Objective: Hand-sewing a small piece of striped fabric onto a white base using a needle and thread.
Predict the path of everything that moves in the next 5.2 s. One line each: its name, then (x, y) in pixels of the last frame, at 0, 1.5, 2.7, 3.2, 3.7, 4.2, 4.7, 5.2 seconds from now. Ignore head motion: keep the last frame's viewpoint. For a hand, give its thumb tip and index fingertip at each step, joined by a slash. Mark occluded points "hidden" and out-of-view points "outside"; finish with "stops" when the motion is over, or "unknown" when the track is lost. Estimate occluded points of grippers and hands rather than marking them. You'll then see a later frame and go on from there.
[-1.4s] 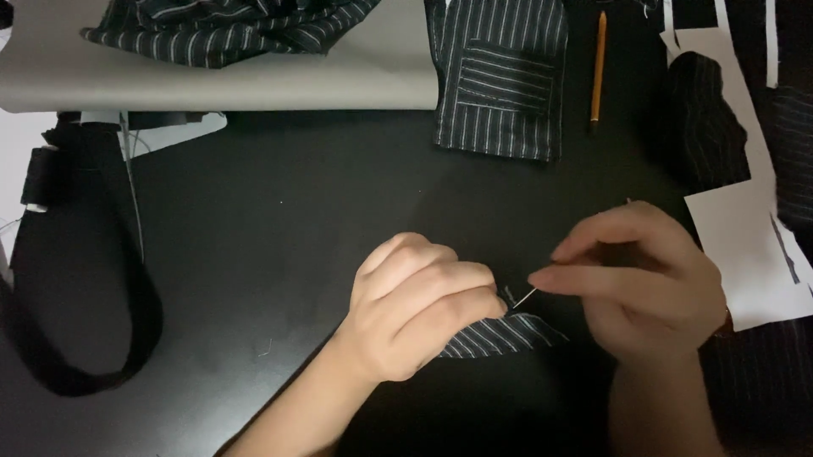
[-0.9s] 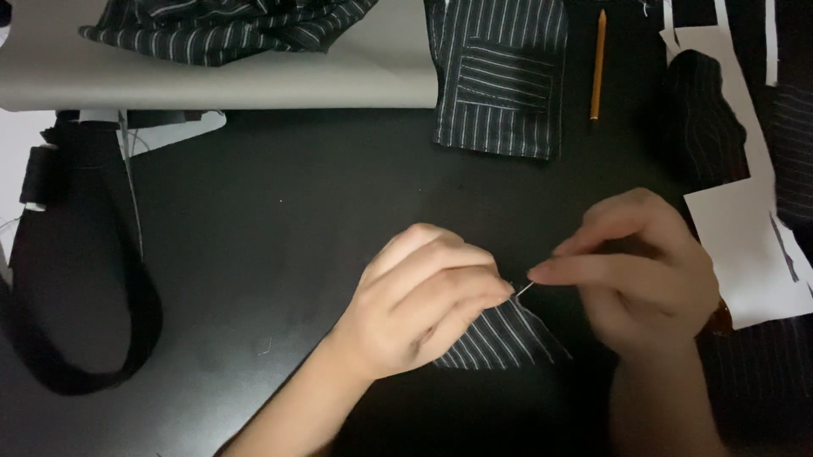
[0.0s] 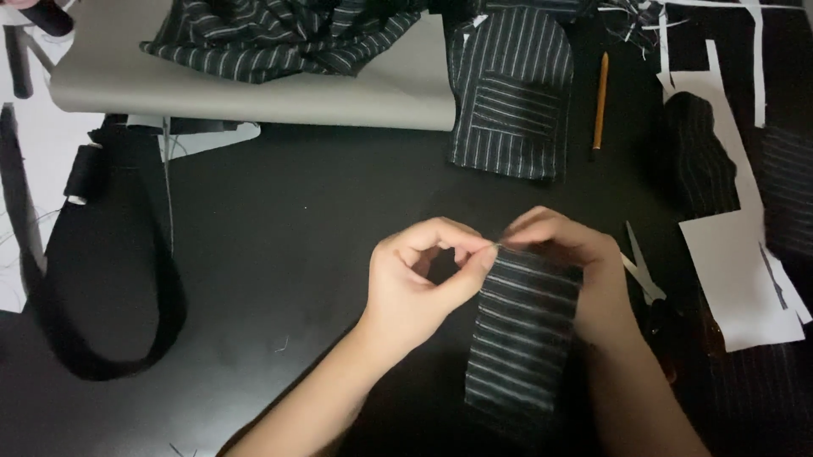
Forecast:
small striped fabric piece with white backing: (521, 330) (486, 289) (473, 304) (466, 311) (462, 292) (472, 312) (496, 346) (487, 337)
sewing needle with thread: (497, 244) hidden (495, 245) (478, 223) (475, 217) (497, 237) (502, 239) (506, 241)
left hand: (493, 256)/(490, 252) (462, 227)/(465, 226) (482, 259)/(483, 244) (480, 236)/(482, 233) (467, 223)/(469, 220) (495, 252)/(503, 254) (511, 277)/(515, 277) (500, 264)/(506, 257)
right hand: (509, 267)/(504, 250) (569, 232)/(561, 207) (503, 263)/(500, 271) (490, 253)/(480, 251) (554, 209)/(557, 203) (498, 231)/(490, 232) (628, 185)/(644, 184) (524, 247)/(525, 217)

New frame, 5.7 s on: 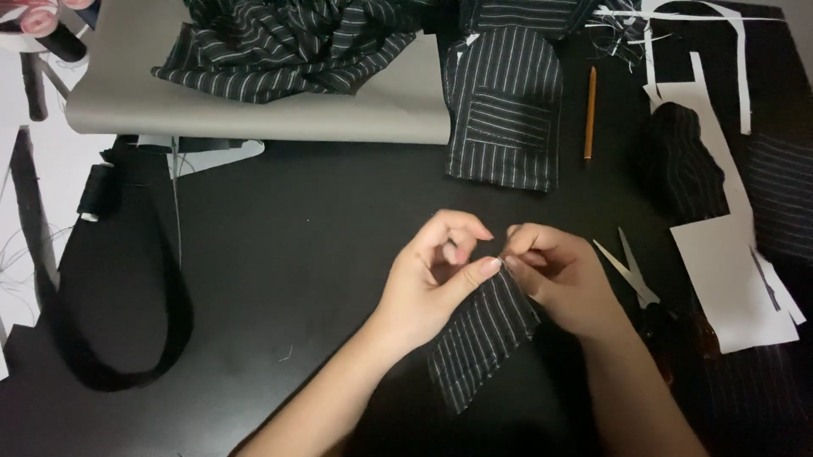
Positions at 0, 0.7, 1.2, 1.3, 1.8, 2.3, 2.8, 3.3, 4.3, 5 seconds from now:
small striped fabric piece with white backing: (483, 333) (512, 315) (502, 282) (500, 273) (494, 275) (500, 274) (490, 279) (484, 278) (475, 267) (483, 269)
sewing needle with thread: (504, 250) (535, 221) (558, 199) (559, 209) (492, 241) (523, 216) (486, 243) (485, 246) (478, 240) (492, 229)
left hand: (496, 263)/(486, 236) (486, 253)/(487, 242) (464, 242)/(464, 230) (458, 235)/(461, 224) (467, 241)/(468, 227) (469, 245)/(467, 226) (474, 247)/(473, 233) (474, 249)/(473, 243) stops
right hand: (500, 263)/(513, 273) (498, 247)/(500, 254) (572, 221)/(562, 182) (558, 217)/(557, 201) (508, 251)/(497, 242) (528, 236)/(528, 243) (502, 256)/(502, 266) (496, 259)/(498, 272) (490, 251)/(483, 264) (489, 248)/(486, 254)

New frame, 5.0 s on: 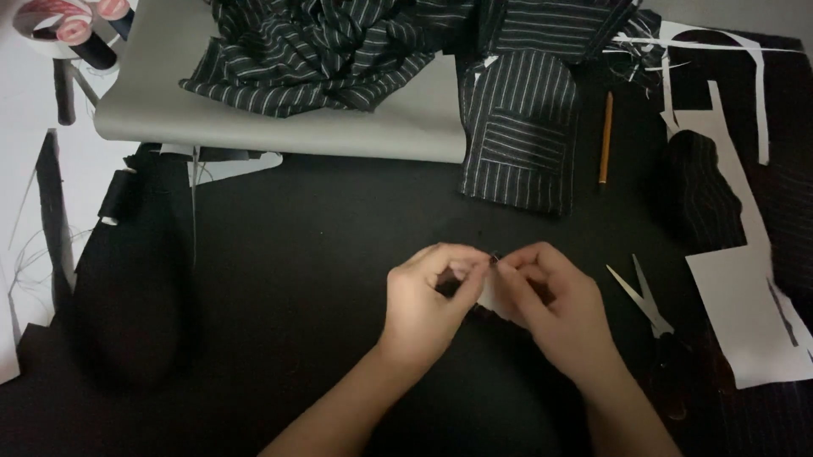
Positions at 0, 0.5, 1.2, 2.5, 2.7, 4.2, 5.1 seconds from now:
small striped fabric piece with white backing: (495, 292) (496, 282) (491, 292) (491, 309) (505, 326) (511, 380) (509, 376)
sewing needle with thread: (506, 252) (518, 245) (492, 264) (488, 251) (494, 250) hidden hidden
left hand: (483, 268)/(486, 262) (472, 256)/(470, 237) (483, 267)/(482, 260) (482, 264)/(480, 260) (491, 270)/(491, 265) (516, 321)/(522, 313) (497, 279)/(491, 280)
right hand: (502, 271)/(499, 276) (528, 268)/(520, 258) (508, 289)/(501, 290) (499, 277)/(490, 290) (503, 275)/(499, 285) (598, 233)/(592, 220) (518, 291)/(552, 283)

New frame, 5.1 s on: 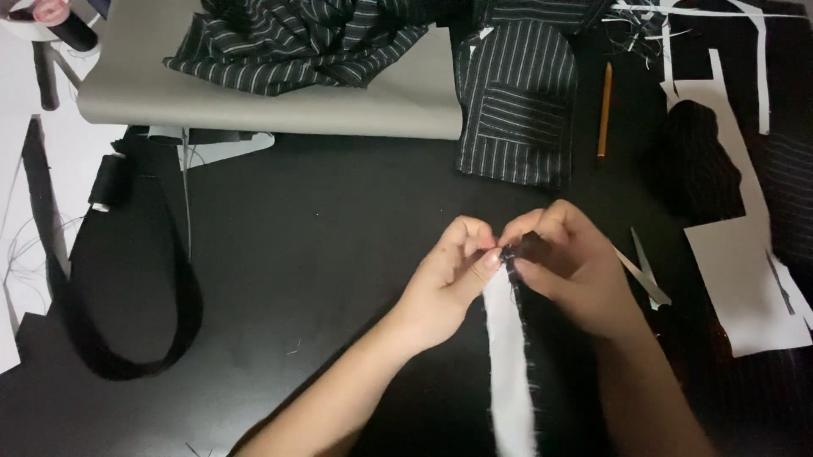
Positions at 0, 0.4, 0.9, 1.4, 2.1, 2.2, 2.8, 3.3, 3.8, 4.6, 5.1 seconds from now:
small striped fabric piece with white backing: (509, 349) (447, 323) (455, 313) (457, 313) (454, 290) (454, 286) (456, 294) (457, 295) (457, 295) (458, 295) (469, 278)
left hand: (496, 254)/(490, 255) (468, 228)/(498, 232) (479, 269)/(491, 243) (488, 255)/(490, 251) (466, 239)/(467, 230) (466, 234)/(466, 224) (474, 236)/(477, 227) (477, 238)/(480, 232) (478, 241)/(482, 236) (477, 243)/(477, 234) (472, 239)/(475, 240)
right hand: (517, 265)/(552, 257) (508, 258)/(549, 253) (498, 262)/(543, 257) (498, 257)/(549, 253) (508, 250)/(548, 256) (534, 227)/(559, 218) (544, 231)/(532, 195) (508, 262)/(500, 251) (510, 258)/(502, 261) (504, 255)/(497, 262) (504, 253)/(492, 265)

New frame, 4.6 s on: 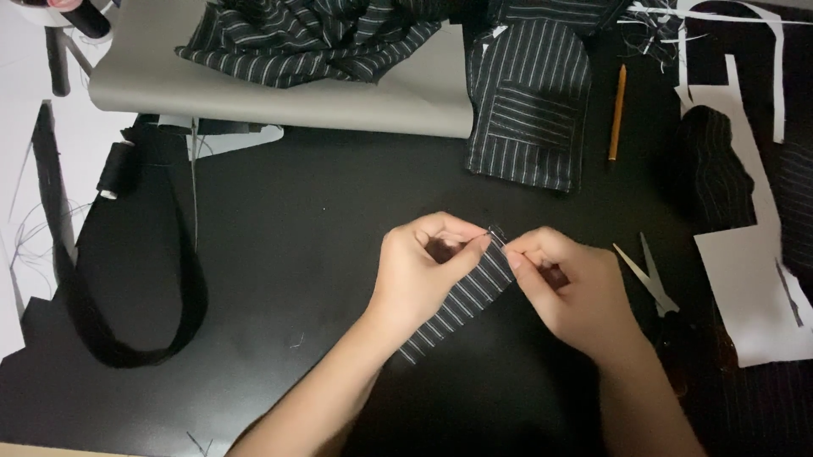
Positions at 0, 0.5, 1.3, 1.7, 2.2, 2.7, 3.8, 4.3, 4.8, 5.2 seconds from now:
small striped fabric piece with white backing: (464, 294) (476, 278) (471, 270) (469, 290) (473, 315) (469, 342) (473, 292) (495, 273) (419, 315) (419, 315)
sewing needle with thread: (498, 240) (497, 241) (485, 224) (488, 230) (507, 246) hidden hidden (655, 178) (571, 368) (484, 327)
left hand: (484, 243)/(485, 234) (480, 238)/(483, 240) (479, 233)/(478, 234) (479, 244)/(481, 235) (501, 268)/(504, 256) (518, 295)/(526, 279) (478, 208)/(495, 259) (450, 304)/(502, 265) (574, 437)/(581, 373) (506, 361)/(508, 352)
right hand: (511, 256)/(505, 263) (512, 254)/(499, 266) (500, 247)/(493, 246) (521, 227)/(542, 227) (510, 237)/(507, 242) (599, 199)/(601, 200) (515, 234)/(519, 245) (647, 206)/(627, 197) (591, 401)/(567, 378) (704, 368)/(706, 348)

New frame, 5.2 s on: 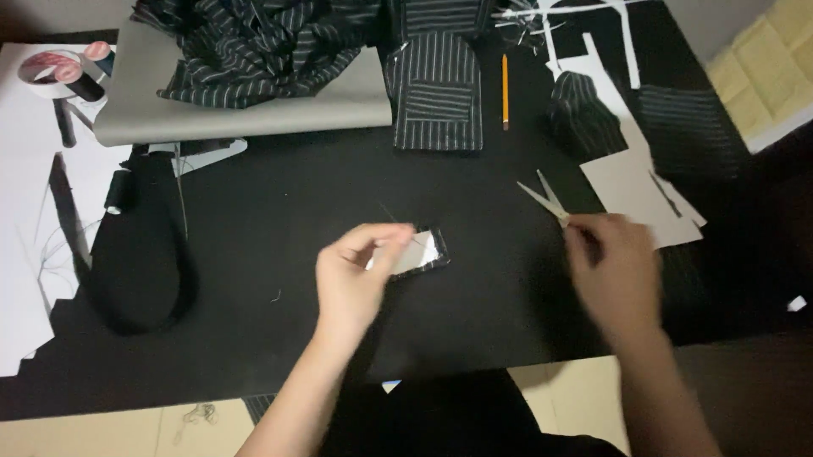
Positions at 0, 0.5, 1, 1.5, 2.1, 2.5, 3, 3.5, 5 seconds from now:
sewing needle with thread: (389, 216) (356, 219) (368, 222) (318, 232) (281, 288) (411, 407) (453, 325) (452, 297) (489, 296)
scissors with black and amber handles: (565, 221) (574, 228) (463, 333) (452, 276) (527, 237) stops
left hand: (408, 237)/(409, 231) (357, 243)/(366, 242) (368, 250)/(370, 243) (321, 259)/(323, 256) (282, 335)/(296, 311) (408, 439)/(422, 437) (424, 378)/(436, 350) (446, 342)/(447, 344) (482, 301)/(483, 294)
right hand: (570, 234)/(571, 222) (586, 267)/(612, 244) (499, 336)/(466, 395) (470, 289)/(451, 353) (508, 296)/(520, 266) (418, 396)/(411, 394) (463, 325)/(457, 312) (450, 313)/(438, 308) (498, 290)/(503, 287)

